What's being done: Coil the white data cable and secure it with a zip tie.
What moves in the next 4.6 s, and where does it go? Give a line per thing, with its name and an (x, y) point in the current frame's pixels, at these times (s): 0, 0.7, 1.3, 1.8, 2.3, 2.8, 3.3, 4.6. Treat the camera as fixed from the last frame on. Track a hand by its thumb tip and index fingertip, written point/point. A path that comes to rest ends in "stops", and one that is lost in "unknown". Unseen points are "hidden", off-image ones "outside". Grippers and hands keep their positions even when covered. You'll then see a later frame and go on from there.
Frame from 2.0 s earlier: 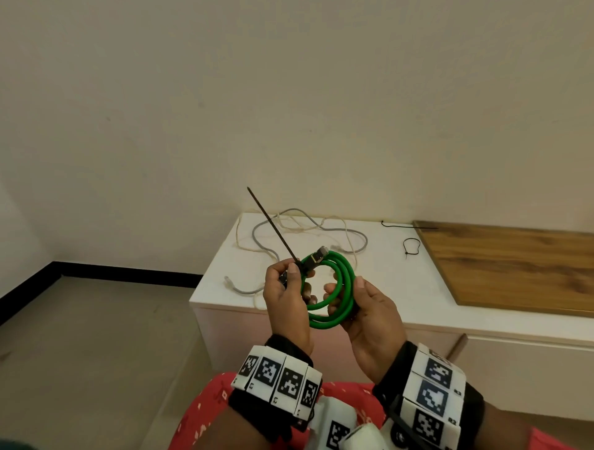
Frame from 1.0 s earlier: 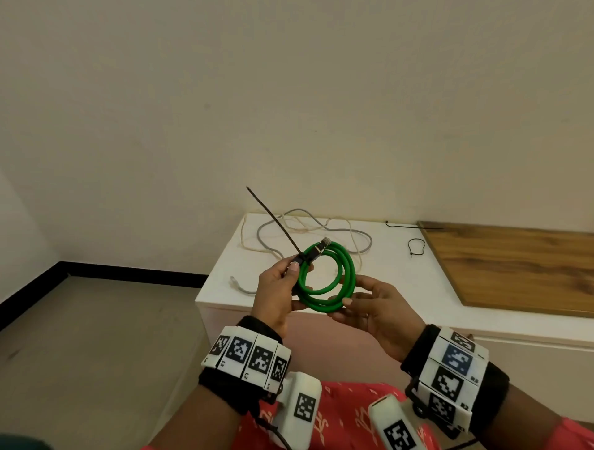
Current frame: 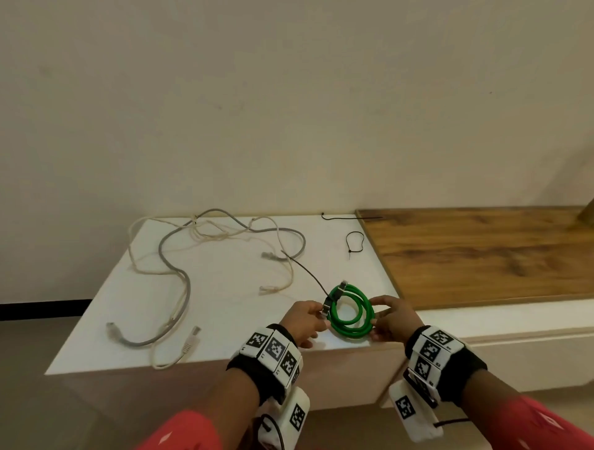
green cable coil with zip tie: (350, 311) (341, 323) stops
white data cable: (209, 233) (209, 233) (209, 233) (160, 207) (147, 247) (138, 285) (116, 233) (217, 357)
left hand: (328, 321)/(325, 306) (232, 301)/(233, 293) (167, 315)/(169, 310) (141, 301)/(138, 281) (127, 267)/(131, 268) (78, 275)/(99, 329) (55, 247)/(72, 283) (221, 381)/(193, 386)
right hand: (378, 326)/(368, 309) (301, 281)/(291, 279) (274, 264)/(274, 260) (241, 225)/(220, 209) (231, 295)/(202, 276) (256, 304)/(236, 315) (220, 338)/(205, 355) (205, 385)/(226, 425)

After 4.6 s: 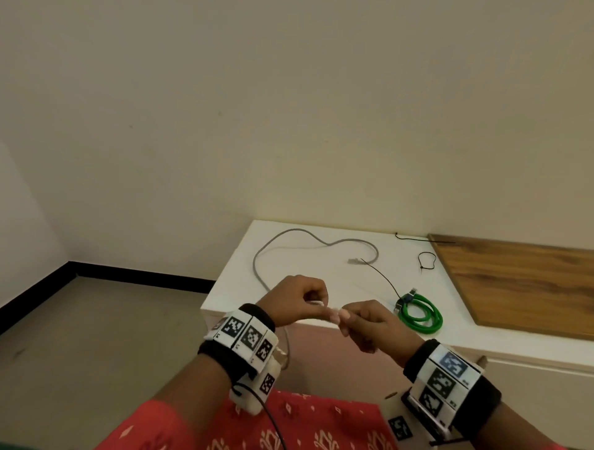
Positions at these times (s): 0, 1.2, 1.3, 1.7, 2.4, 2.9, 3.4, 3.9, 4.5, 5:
white data cable: (325, 309) (310, 307) (316, 297) (355, 259) (356, 250) (369, 266) (393, 255) (365, 271) (344, 310) (382, 279)
grey data cable: (299, 232) (306, 238) (299, 247) stops
left hand: (341, 311)/(323, 310) (315, 250)/(310, 248) (324, 260)/(326, 276) (327, 279)/(322, 292) (296, 279)/(293, 263) (367, 286)/(365, 273) (341, 302)/(346, 322) (362, 320)/(354, 321) (328, 303)/(335, 297) (286, 296)/(300, 302)
right hand: (336, 306)/(346, 334) (361, 289)/(373, 315) (370, 278)/(379, 304) (396, 242)/(399, 258) (418, 241)/(419, 246) (383, 242)/(387, 246) (439, 226)/(440, 231) (358, 292)/(350, 292) (362, 316)/(392, 337) (409, 262)/(421, 280)

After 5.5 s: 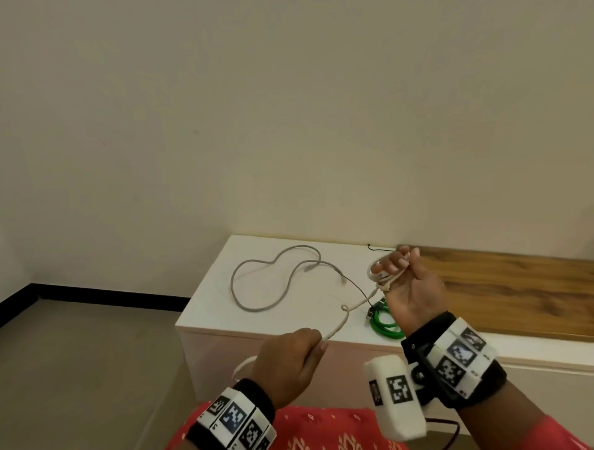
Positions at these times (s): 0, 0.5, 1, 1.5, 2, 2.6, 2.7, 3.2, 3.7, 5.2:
white data cable: (381, 283) (340, 286) (322, 327) (387, 265) (372, 270) (330, 332) (329, 326) (368, 277) (365, 266) (365, 278)
left hand: (327, 347)/(314, 356) (334, 333)/(321, 341) (321, 298)/(302, 318) (312, 319)/(309, 334) (339, 358)/(344, 348) (318, 313)/(295, 321) (316, 304)/(302, 319) (315, 312)/(316, 326) (334, 340)/(342, 332) (336, 371)/(339, 362)
right hand: (411, 245)/(406, 252) (331, 299)/(334, 310) (324, 301)/(348, 328) (411, 234)/(412, 251) (360, 267)/(352, 280) (314, 309)/(328, 345) (323, 308)/(344, 333) (390, 255)/(387, 266) (349, 277)/(342, 288) (378, 250)/(363, 260)

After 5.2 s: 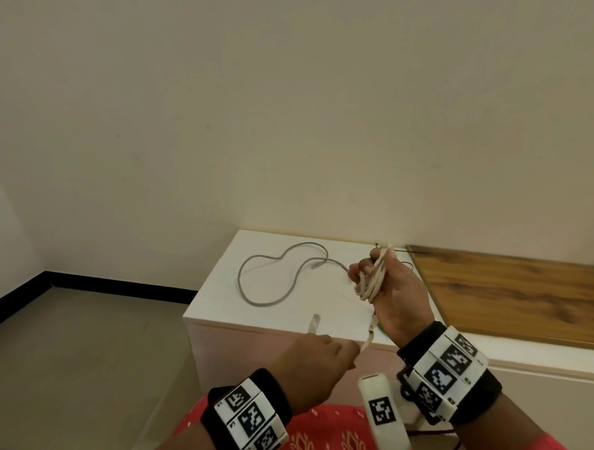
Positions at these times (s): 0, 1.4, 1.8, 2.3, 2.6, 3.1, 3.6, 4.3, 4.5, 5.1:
white data cable: (373, 276) (336, 332) (335, 329) (326, 295) (323, 295) (322, 300) (322, 300) (343, 343) (337, 338) (330, 328)
black zip tie: (408, 265) (408, 265) (408, 265) (408, 265) (408, 265) (400, 268) (371, 270) (372, 325) (368, 317) (329, 322)
left hand: (342, 367)/(345, 359) (317, 281)/(336, 299) (326, 297)/(337, 307) (316, 277)/(321, 285) (314, 280)/(318, 287) (313, 285)/(315, 293) (312, 282)/(316, 291) (339, 314)/(335, 330) (326, 311)/(327, 327) (322, 300)/(324, 313)
right hand: (388, 248)/(372, 257) (322, 286)/(325, 311) (328, 287)/(332, 308) (395, 279)/(391, 284) (414, 280)/(411, 277) (404, 272)/(403, 276) (374, 268)/(374, 270) (365, 281)/(371, 289) (372, 275)/(373, 277) (329, 322)/(338, 328)

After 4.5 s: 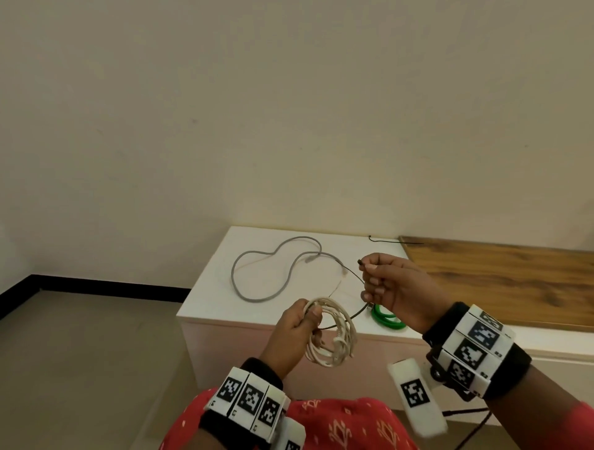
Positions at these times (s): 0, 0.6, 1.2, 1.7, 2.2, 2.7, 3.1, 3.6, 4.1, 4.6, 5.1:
white data cable: (329, 331) (322, 322) (310, 318) (308, 315) (320, 311) (310, 309) (291, 314) (269, 313) (298, 319) stops
black zip tie: (360, 309) (321, 316) (318, 314) (348, 350) (351, 370) (336, 375) (322, 354) (280, 319) (317, 329) stops
left hand: (318, 305)/(320, 321) (314, 294)/(316, 307) (302, 295)/(304, 300) (304, 298)/(301, 301) (330, 317)/(318, 312) (309, 306)/(305, 292) (283, 291)/(283, 285) (260, 287)/(261, 284) (295, 291)/(300, 294) stops
right hand: (363, 267)/(364, 269) (321, 315)/(330, 321) (319, 317)/(324, 323) (321, 322)/(325, 334) (324, 327)/(324, 335) (311, 329)/(301, 323) (307, 327)/(294, 322) (293, 335)/(285, 331) (312, 311)/(315, 319) stops

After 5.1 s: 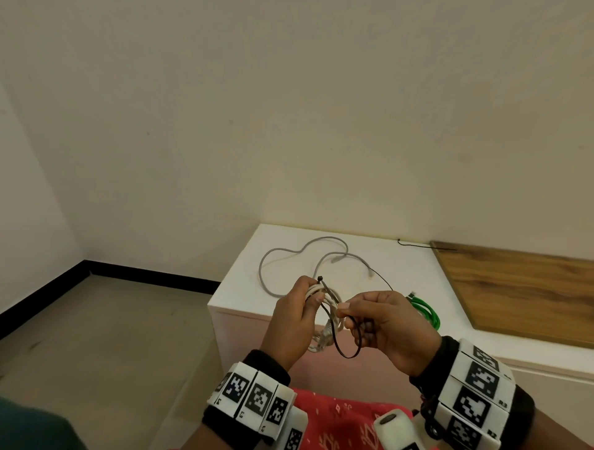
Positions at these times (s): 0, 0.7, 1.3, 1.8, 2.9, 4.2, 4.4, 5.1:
white data cable: (324, 317) (323, 323) (322, 322) (329, 323) (342, 346) (353, 378) (354, 383) (339, 341)
black zip tie: (343, 328) (342, 332) (341, 334) (342, 335) (351, 345) (365, 294) (365, 286) (326, 273)
left hand: (322, 289)/(327, 292) (318, 294)/(323, 297) (317, 293)/(321, 296) (337, 319)/(337, 305) (343, 337)/(350, 318) (367, 354)/(361, 343) (360, 345)/(357, 350) (343, 314)/(341, 313)
right hand: (336, 308)/(335, 316) (335, 310)/(333, 318) (333, 311)/(331, 319) (334, 306)/(336, 313) (344, 301)/(345, 311) (360, 291)/(350, 301) (358, 295)/(344, 303) (341, 307)/(338, 302)

